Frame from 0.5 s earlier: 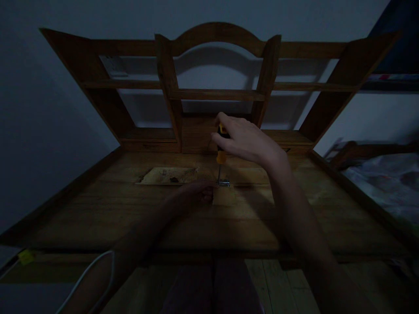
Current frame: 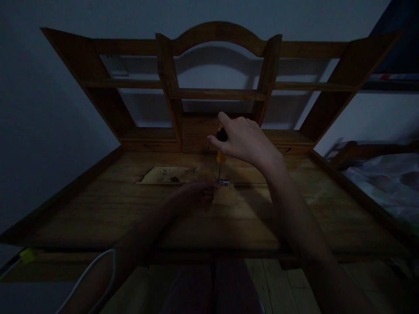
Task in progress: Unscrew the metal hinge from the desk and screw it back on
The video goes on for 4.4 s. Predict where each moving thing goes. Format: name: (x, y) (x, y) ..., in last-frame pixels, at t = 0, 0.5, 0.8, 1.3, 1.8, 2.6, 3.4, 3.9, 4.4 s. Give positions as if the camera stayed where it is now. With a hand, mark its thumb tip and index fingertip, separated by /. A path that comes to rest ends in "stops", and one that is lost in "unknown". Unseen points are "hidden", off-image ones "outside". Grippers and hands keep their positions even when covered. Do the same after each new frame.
right hand: (214, 137)/(218, 127) (215, 138)/(215, 129) (216, 136)/(216, 130) (215, 135)/(215, 131) (219, 139)/(213, 126) (224, 134)/(222, 136) (216, 136)/(218, 132) (217, 137)/(219, 130) (219, 137)/(220, 130)

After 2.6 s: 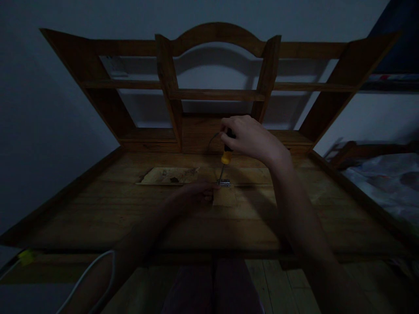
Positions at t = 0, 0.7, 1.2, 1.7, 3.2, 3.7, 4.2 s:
right hand: (224, 134)/(222, 137) (216, 136)/(218, 132) (217, 137)/(219, 131) (219, 137)/(220, 131) (212, 132)/(215, 132) (216, 135)/(215, 132) (213, 137)/(214, 131)

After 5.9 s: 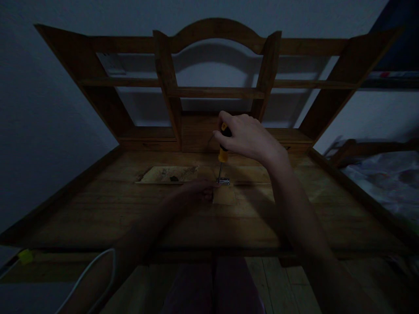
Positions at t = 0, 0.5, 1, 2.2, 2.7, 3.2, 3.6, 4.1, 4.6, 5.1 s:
right hand: (216, 132)/(219, 127) (210, 135)/(215, 127) (215, 130)/(217, 127) (218, 130)/(221, 127) (213, 130)/(220, 126) (215, 130)/(216, 132) (214, 136)/(210, 133) (211, 134)/(213, 128) (212, 131)/(218, 125) (214, 132)/(216, 129)

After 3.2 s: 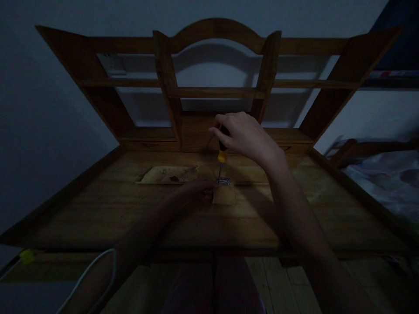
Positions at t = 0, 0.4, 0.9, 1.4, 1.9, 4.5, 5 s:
right hand: (215, 130)/(216, 132) (214, 136)/(210, 133) (211, 134)/(213, 128) (212, 131)/(218, 125) (214, 132)/(216, 129) (216, 140)/(210, 133) (213, 137)/(214, 130)

